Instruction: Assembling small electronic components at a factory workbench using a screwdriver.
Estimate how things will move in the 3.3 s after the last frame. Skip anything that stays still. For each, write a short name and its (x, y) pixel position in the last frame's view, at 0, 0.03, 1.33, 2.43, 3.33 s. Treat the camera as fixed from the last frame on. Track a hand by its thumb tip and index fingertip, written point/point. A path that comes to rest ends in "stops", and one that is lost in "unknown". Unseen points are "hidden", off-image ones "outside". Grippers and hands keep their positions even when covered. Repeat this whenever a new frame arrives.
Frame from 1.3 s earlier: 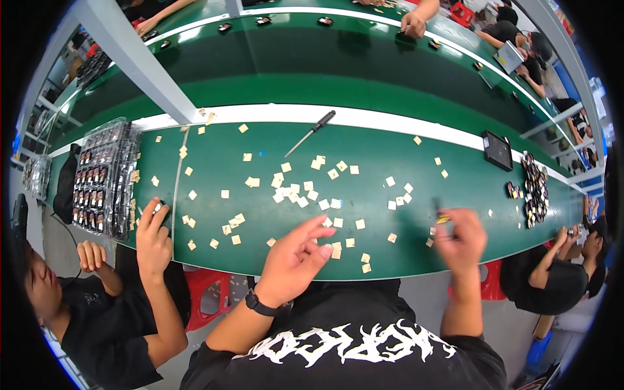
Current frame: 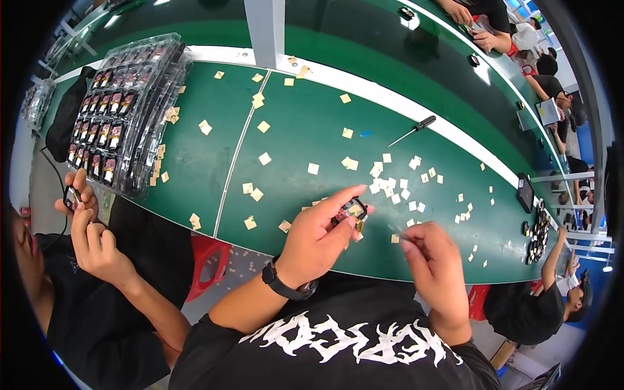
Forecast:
thin metal tweezers: (398, 233) (392, 236) hidden (391, 219) (393, 218)
right hand: (408, 250)/(412, 238) (402, 248)/(405, 240) (375, 236)/(390, 229) (361, 226)/(363, 219) (361, 223)/(361, 220)

